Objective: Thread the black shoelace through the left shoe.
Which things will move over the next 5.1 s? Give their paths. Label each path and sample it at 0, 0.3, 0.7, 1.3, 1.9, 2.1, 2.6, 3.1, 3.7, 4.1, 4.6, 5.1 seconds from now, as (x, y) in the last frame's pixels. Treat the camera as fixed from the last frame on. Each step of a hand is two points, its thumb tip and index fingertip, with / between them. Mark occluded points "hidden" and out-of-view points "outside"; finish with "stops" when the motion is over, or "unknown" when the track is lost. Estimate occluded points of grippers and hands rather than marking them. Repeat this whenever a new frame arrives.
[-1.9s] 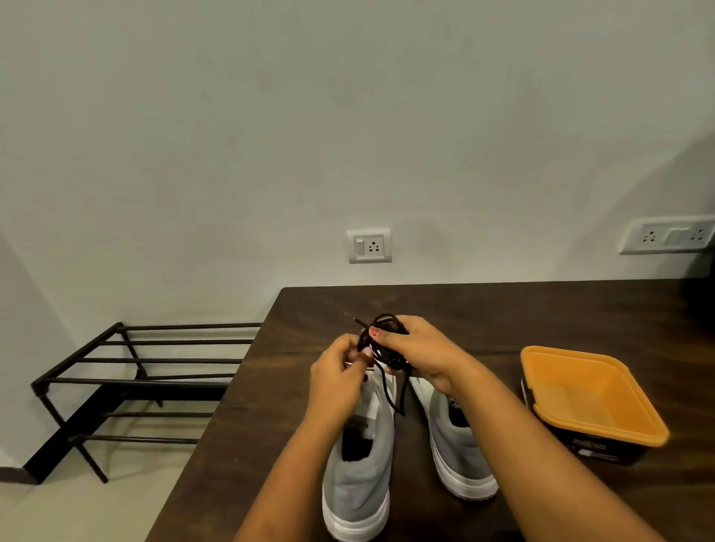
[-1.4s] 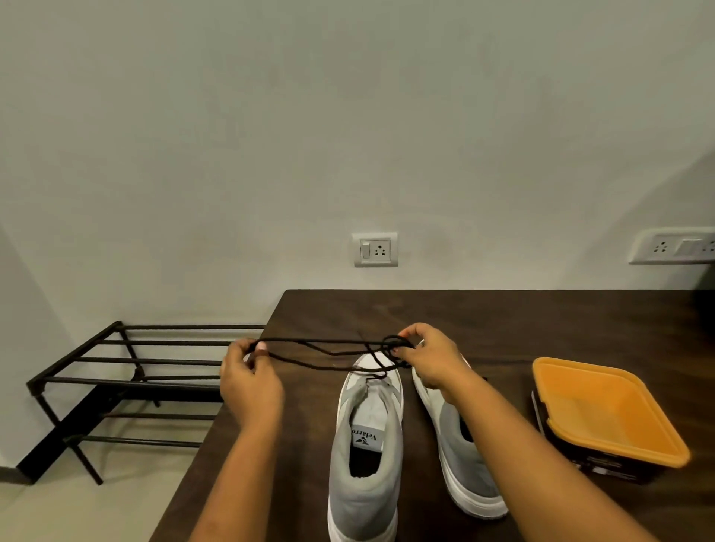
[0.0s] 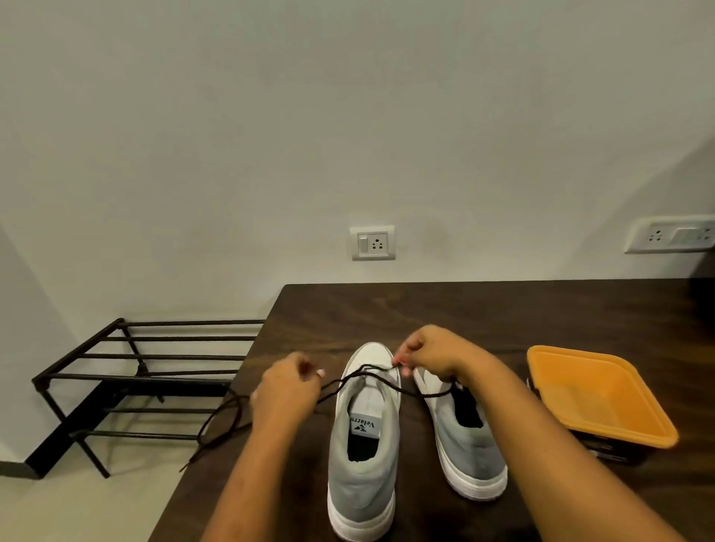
black shoelace: (335, 384) (314, 400) (358, 357) (375, 344) (392, 386) (380, 365) (425, 423) (424, 421) (423, 429) stops
left hand: (319, 367)/(312, 360) (381, 356)/(391, 369) (298, 347)/(314, 356) (332, 358)/(330, 364) (351, 347)/(362, 359) (340, 338)/(349, 357) (367, 437)/(383, 447) (390, 385)/(382, 369) (386, 415)/(398, 394) (387, 416)/(400, 396) (377, 390)/(397, 390) (385, 404)/(404, 396)
right hand: (402, 358)/(395, 372) (382, 312)/(367, 312) (418, 336)/(428, 341) (401, 339)/(389, 353) (344, 358)/(332, 342) (363, 341)/(352, 352) (415, 359)/(409, 370) (411, 354)/(414, 363) (404, 378)/(402, 382) (402, 378)/(401, 378) (399, 372)/(398, 368) (400, 382)/(391, 380)

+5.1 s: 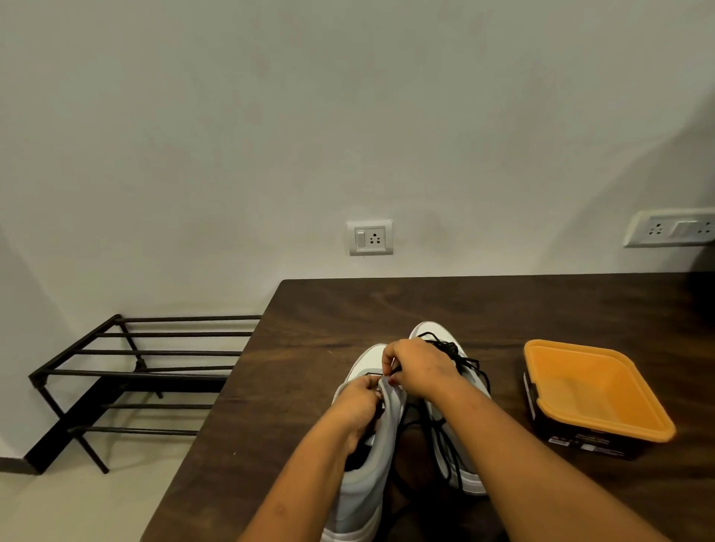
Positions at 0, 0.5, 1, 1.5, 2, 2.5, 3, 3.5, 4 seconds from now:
black shoelace: (413, 424) (423, 421) (406, 433) (405, 438) (371, 372) (360, 384) (406, 427) (320, 359) (404, 427)
grey sneaker with white sole: (369, 445) (375, 438) (367, 441) (356, 443) (353, 440) (349, 447) (364, 449) (349, 446) (355, 450)
left hand: (381, 399)/(400, 391) (385, 372)/(381, 377) (355, 362)/(348, 354) (363, 383)/(374, 386) (313, 323)/(317, 319) (295, 324)/(301, 315) (369, 359)/(371, 357) (212, 326)/(205, 324) (370, 360)/(368, 362)

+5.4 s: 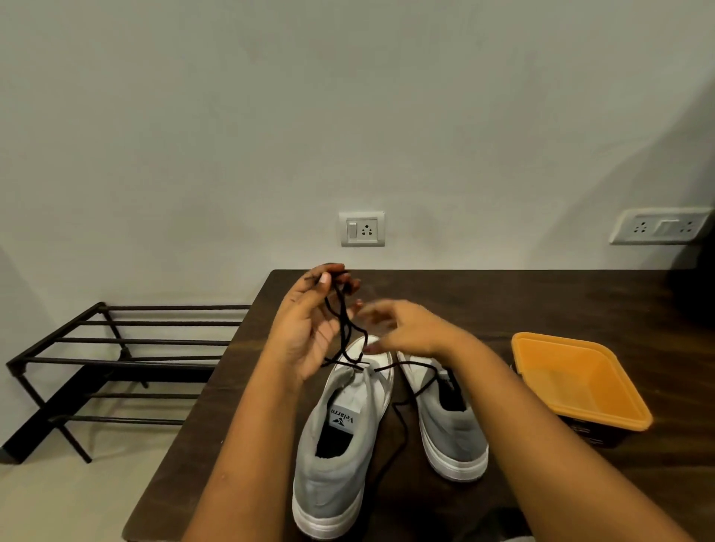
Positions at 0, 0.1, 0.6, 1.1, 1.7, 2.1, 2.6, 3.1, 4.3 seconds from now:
black shoelace: (349, 330) (353, 323) (379, 349) (381, 383) (380, 407) (355, 430) (345, 427) (346, 426) (349, 422)
left hand: (333, 277)/(347, 270) (337, 275)/(350, 264) (272, 300)/(283, 291) (335, 332)/(333, 323) (371, 362)/(365, 383) (343, 362)/(343, 358) (341, 364)/(342, 370) (334, 364)/(337, 369) (332, 365)/(338, 367)
right hand: (363, 353)/(352, 319) (346, 334)/(331, 292) (393, 353)/(389, 380) (366, 305)/(367, 334) (389, 340)/(368, 344) (375, 362)/(376, 361) (356, 362)/(351, 357) (351, 364)/(349, 363) (354, 362)/(346, 363)

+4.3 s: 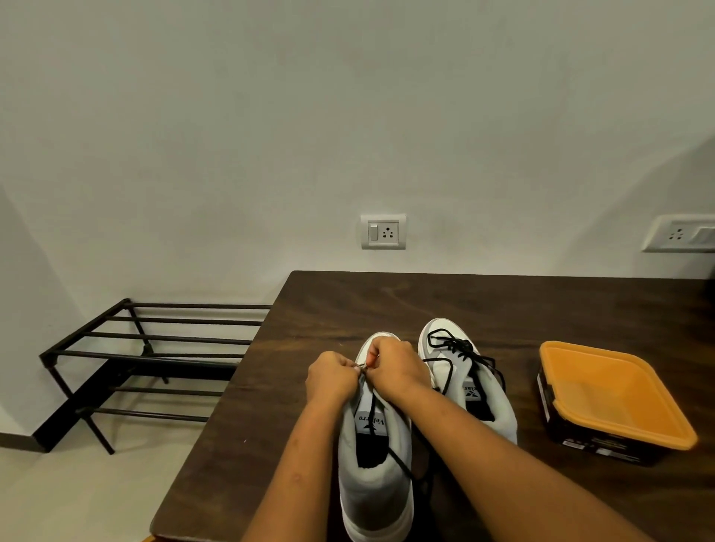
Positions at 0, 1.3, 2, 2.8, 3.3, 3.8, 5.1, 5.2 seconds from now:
black shoelace: (373, 427) (387, 425) (383, 399) (344, 357) (387, 423) (319, 363) (387, 365) (399, 355)
left hand: (354, 368)/(361, 371) (364, 370)/(368, 375) (284, 324)/(293, 326) (258, 296)/(270, 304) (365, 371)/(366, 382) (267, 319)/(280, 326) (361, 349)/(359, 341) (382, 344)/(382, 327)
right hand: (378, 367)/(370, 367) (373, 374)/(369, 374) (378, 374)/(368, 375) (378, 381)/(364, 374) (379, 376)/(367, 375) (375, 379)/(366, 375) (394, 332)/(415, 353) (388, 308)/(400, 335)

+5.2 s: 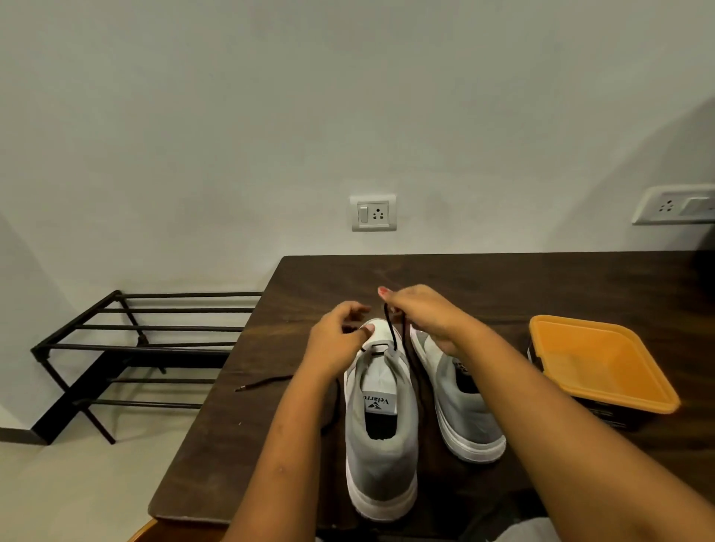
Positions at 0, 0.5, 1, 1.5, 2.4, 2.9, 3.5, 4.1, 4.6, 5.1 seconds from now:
black shoelace: (389, 333) (395, 333) (391, 335) (369, 290) (391, 413) (414, 386) (418, 412) (363, 349) (358, 355) (361, 355)
grey sneaker with white sole: (380, 422) (375, 426) (372, 424) (367, 432) (366, 423) (369, 413) (379, 426) (356, 417) (360, 424) (362, 426)
left hand: (372, 323)/(372, 306) (386, 347)/(377, 332) (389, 341)/(393, 317) (345, 268)/(338, 277) (375, 359)/(369, 365) (412, 386)/(378, 346) (375, 362)/(369, 343) (338, 368)/(351, 366) (345, 364)/(353, 365) (349, 344)/(350, 367)
right hand: (376, 287)/(389, 313) (393, 281)/(390, 299) (382, 311)/(381, 307) (434, 302)/(429, 308) (435, 256)/(421, 256) (434, 334)/(408, 336) (420, 350)/(404, 340) (373, 349)/(382, 357) (371, 354)/(365, 359) (372, 355)/(371, 366)

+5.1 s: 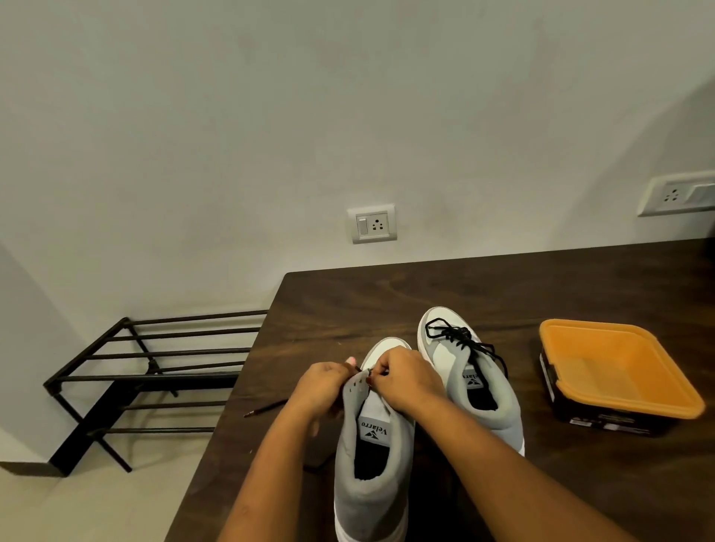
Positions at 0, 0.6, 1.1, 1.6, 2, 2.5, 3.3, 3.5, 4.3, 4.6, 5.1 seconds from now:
black shoelace: (369, 374) (351, 365) (364, 380) (369, 375) (313, 365) (358, 378) (363, 371) (339, 363) (360, 369) (344, 375) (340, 376)
grey sneaker with white sole: (374, 449) (377, 450) (381, 455) (368, 448) (367, 448) (368, 446) (383, 444) stops
left hand: (355, 364)/(357, 388) (317, 360)/(328, 354) (367, 377)/(367, 386) (303, 354)/(308, 359) (257, 322)/(250, 321) (335, 368)/(345, 382) (351, 376)/(363, 383) (326, 343)/(335, 352) (365, 388)/(362, 348) (336, 387)/(335, 364) (334, 374)/(330, 371)
right hand: (379, 374)/(379, 384) (378, 381)/(374, 366) (381, 377)/(372, 368) (410, 366)/(409, 364) (357, 383)/(359, 366) (373, 399)/(359, 368) (402, 379)/(389, 366) (405, 381)/(390, 368) (402, 378)/(386, 367) (408, 372)/(388, 366) (409, 367)/(390, 364)

